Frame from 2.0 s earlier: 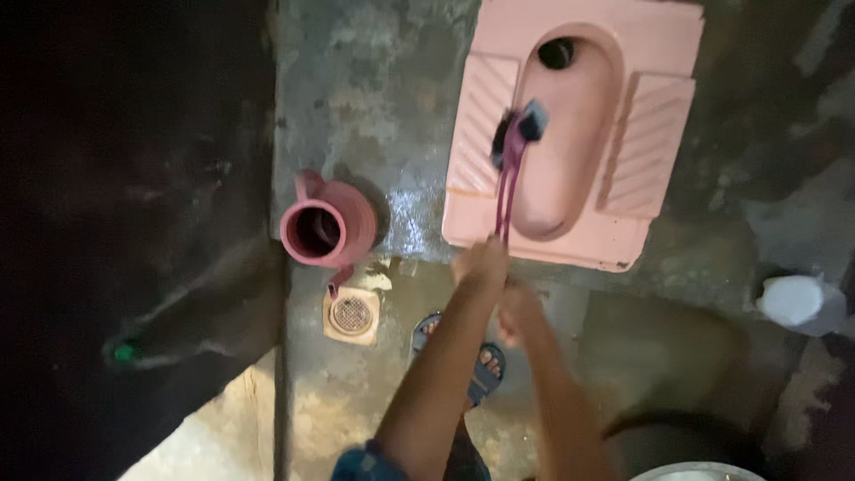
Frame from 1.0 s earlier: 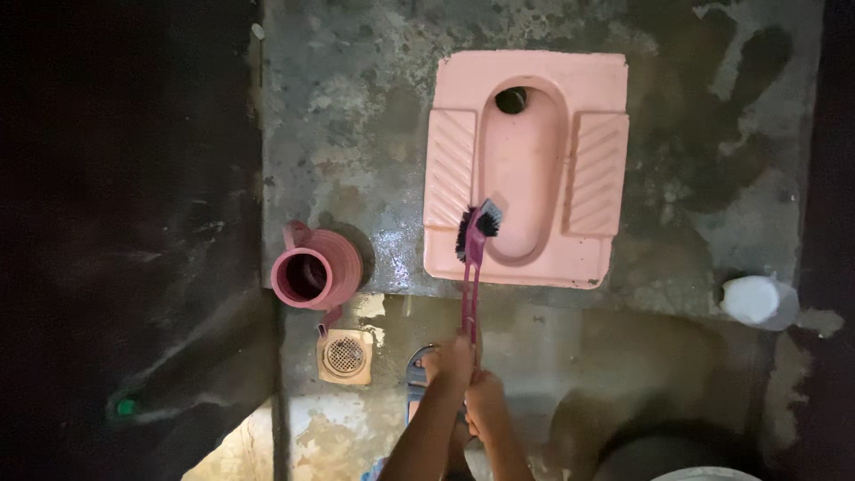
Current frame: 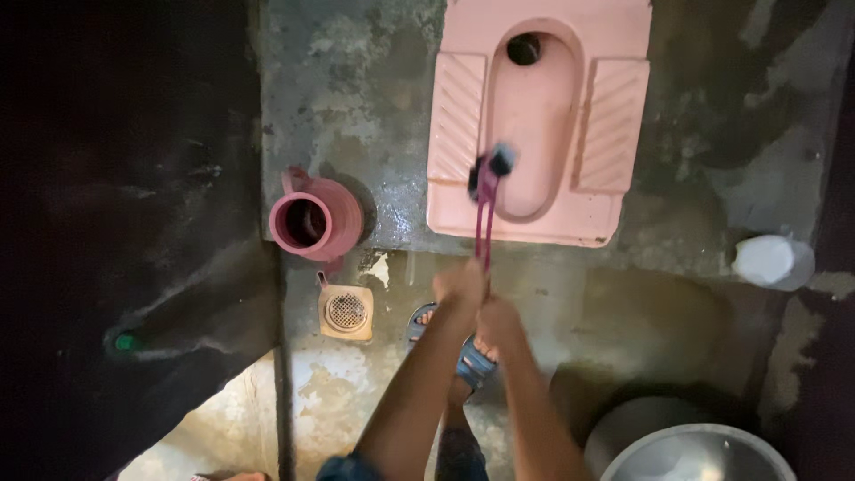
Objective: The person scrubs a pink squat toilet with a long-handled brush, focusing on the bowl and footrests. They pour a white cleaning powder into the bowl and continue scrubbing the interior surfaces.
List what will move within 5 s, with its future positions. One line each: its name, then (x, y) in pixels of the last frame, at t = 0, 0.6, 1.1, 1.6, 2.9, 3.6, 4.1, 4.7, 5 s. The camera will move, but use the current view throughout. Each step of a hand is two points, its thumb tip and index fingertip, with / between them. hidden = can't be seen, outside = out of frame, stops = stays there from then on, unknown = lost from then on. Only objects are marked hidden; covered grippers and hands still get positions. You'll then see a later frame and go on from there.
purple long-handled toilet brush: (485, 220) (480, 237) (482, 141) (454, 189) (442, 173) (455, 178) (460, 191) (447, 184) (467, 208)
left hand: (481, 269)/(477, 280) (471, 293)/(467, 302) (478, 198)/(470, 205) (451, 263)/(445, 259) (450, 239)/(442, 242) (458, 248)/(451, 255) (472, 259)/(466, 269) (475, 243)/(470, 260) (481, 273)/(470, 281)
right hand: (481, 308)/(477, 330) (472, 322)/(464, 343) (464, 234)/(476, 244) (452, 283)/(460, 291) (446, 261)/(442, 268) (452, 265)/(447, 273) (480, 281)/(478, 288) (478, 264)/(476, 273) (480, 294)/(479, 306)

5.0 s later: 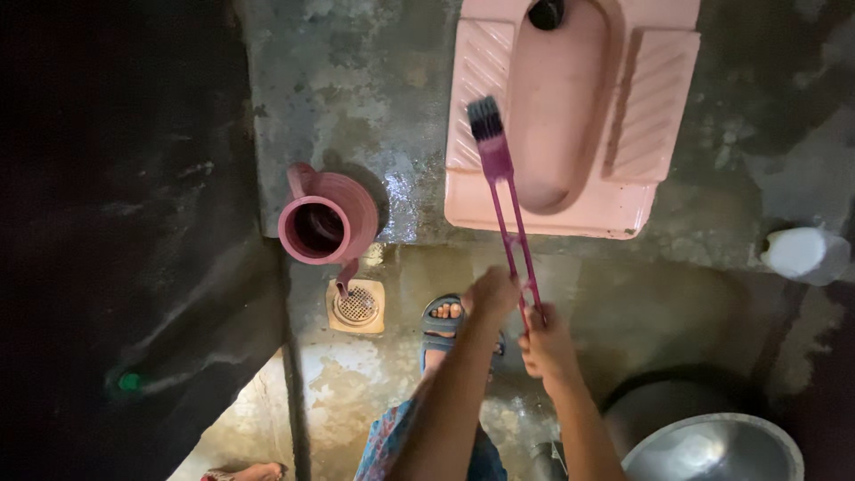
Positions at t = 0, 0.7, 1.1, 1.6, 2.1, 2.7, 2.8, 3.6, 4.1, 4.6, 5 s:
purple long-handled toilet brush: (506, 204) (520, 167) (505, 110) (496, 91) (502, 112) (514, 185) (509, 174) (489, 136) (520, 235) (529, 243) (552, 186)
left hand: (521, 274)/(507, 280) (518, 230)/(508, 237) (515, 187)/(501, 187) (520, 151)/(503, 167) (530, 174)/(524, 197) (540, 255)/(532, 264) (534, 239)/(527, 254) (516, 202)/(489, 207) (535, 294)/(523, 302) (552, 299)/(543, 304) (579, 233)/(563, 235)
right hand: (528, 304)/(526, 315) (524, 263)/(520, 269) (525, 207)/(523, 224) (529, 180)/(527, 194) (539, 201)/(540, 212) (553, 284)/(547, 290) (546, 267)/(540, 274) (524, 228)/(517, 238) (547, 326)/(537, 331) (564, 332)/(562, 344) (583, 282)/(600, 255)

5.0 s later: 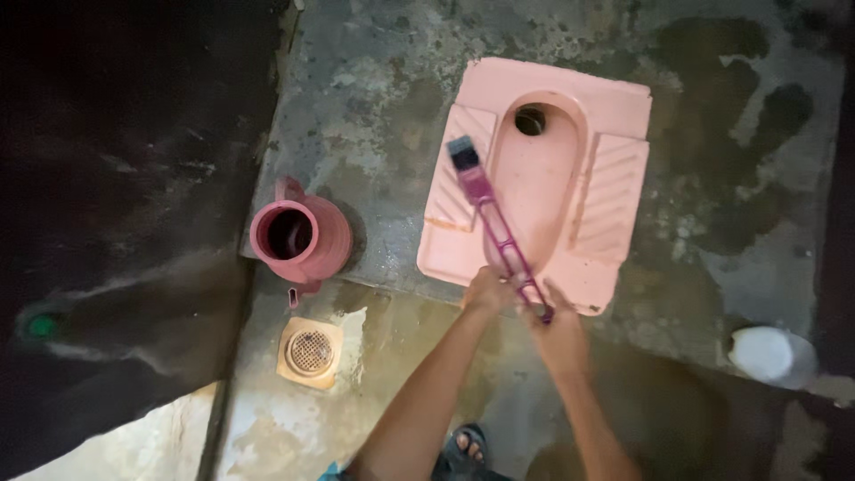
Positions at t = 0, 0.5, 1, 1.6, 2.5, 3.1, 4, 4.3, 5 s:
purple long-handled toilet brush: (494, 224) (511, 213) (522, 203) (497, 185) (515, 205) (502, 204) (496, 193) (478, 184) (489, 185)
left hand: (522, 278)/(511, 284) (540, 234)/(543, 250) (546, 216)/(552, 233) (530, 208)/(529, 215) (548, 233)/(548, 243) (541, 226)/(542, 236) (537, 211)/(542, 221) (518, 202)/(524, 208) (531, 205)/(538, 214)
right hand: (520, 309)/(538, 289) (546, 272)/(550, 250) (557, 271)/(568, 247) (535, 256)/(539, 235) (556, 278)/(564, 260) (542, 272)/(550, 249) (541, 259)/(552, 236) (521, 250)/(532, 224) (530, 258)/(542, 232)

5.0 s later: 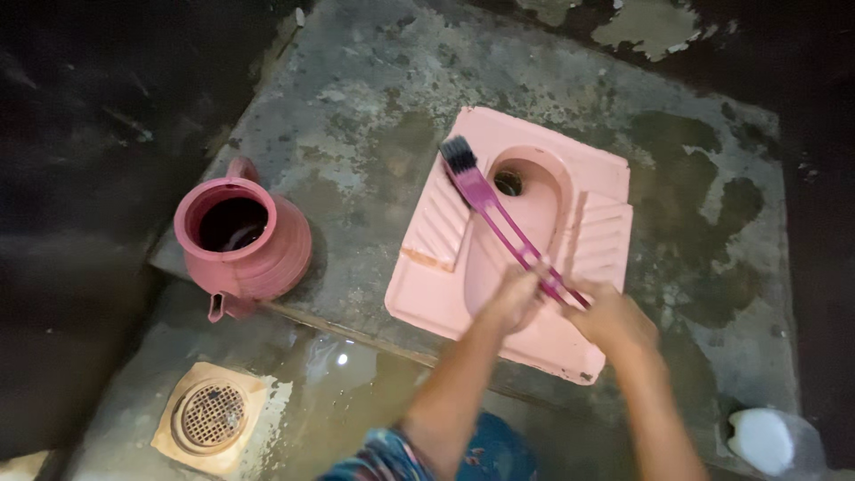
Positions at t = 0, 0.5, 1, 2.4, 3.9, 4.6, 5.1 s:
purple long-handled toilet brush: (505, 227) (495, 211) (524, 248) (513, 275) (504, 278) (516, 305) (533, 320)
left hand: (545, 261)/(552, 272) (531, 242)/(536, 261) (567, 291)/(568, 304) (559, 312)/(559, 325) (548, 314)/(544, 325) (562, 347)/(565, 359) (579, 358)/(582, 374)
right hand: (560, 312)/(570, 284) (547, 293)/(554, 271) (589, 342)/(592, 316) (586, 372)/(584, 339) (581, 375)/(577, 340) (593, 418)/(592, 383) (620, 434)/(617, 401)

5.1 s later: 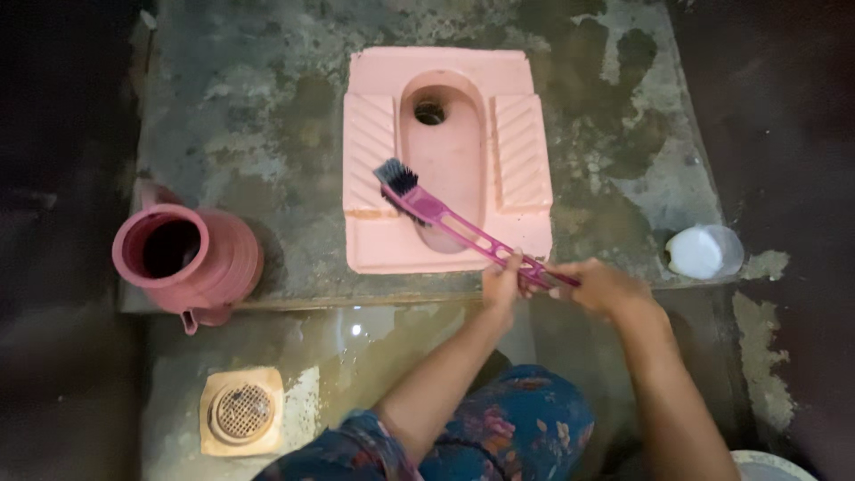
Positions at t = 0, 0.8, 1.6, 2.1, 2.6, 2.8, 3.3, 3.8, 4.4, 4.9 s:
purple long-handled toilet brush: (468, 235) (442, 237) (472, 201) (571, 153) (556, 159) (559, 155) (539, 156) (549, 161) (555, 160) (540, 168)
left hand: (516, 251)/(524, 263) (488, 257)/(498, 272) (501, 211)/(503, 226) (592, 185)/(589, 203) (579, 187)/(572, 202) (579, 185)/(564, 200) (566, 185)/(561, 200) (574, 189)/(564, 201) (577, 192)/(563, 202) (564, 201)/(552, 212)
right hand: (555, 296)/(551, 272) (516, 304)/(515, 275) (540, 259)/(534, 231) (609, 239)/(614, 207) (589, 224)/(596, 205) (590, 223)/(596, 205) (579, 224)/(583, 204) (587, 232)/(591, 209) (590, 233)/(593, 210) (578, 244)/(581, 220)

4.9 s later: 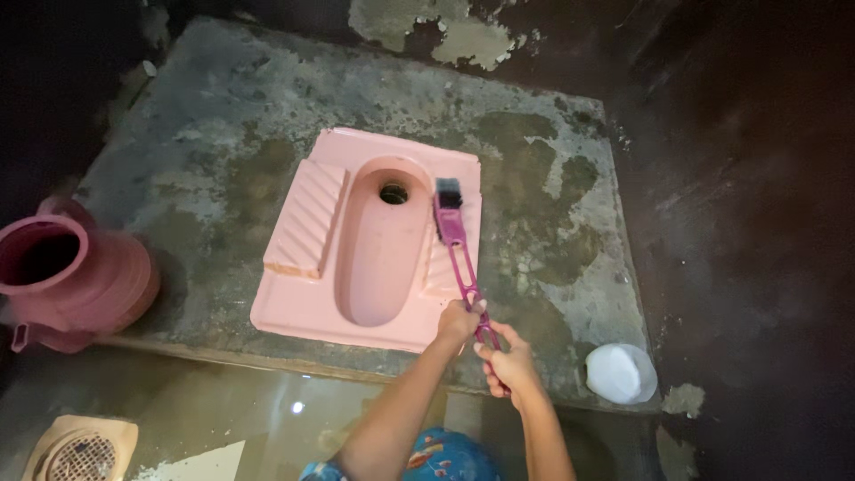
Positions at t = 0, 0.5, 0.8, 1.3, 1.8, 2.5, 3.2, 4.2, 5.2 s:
purple long-handled toilet brush: (462, 265) (457, 266) (493, 263) (489, 273) (489, 287) (461, 315) (493, 326) (479, 309) (405, 255)
left hand: (486, 302)/(475, 312) (483, 301)/(474, 312) (511, 302)/(495, 313) (512, 313)/(494, 327) (515, 325)/(501, 338) (505, 349)/(497, 361) (527, 358)/(522, 381) (508, 339)/(513, 360) (424, 286)/(400, 265)
right hand: (480, 347)/(490, 323) (482, 346)/(491, 320) (501, 347)/(513, 321) (507, 364)/(517, 337) (512, 379)/(522, 351) (518, 407)/(520, 372) (538, 417)/(542, 384) (516, 408)/(523, 364) (416, 316)/(408, 323)

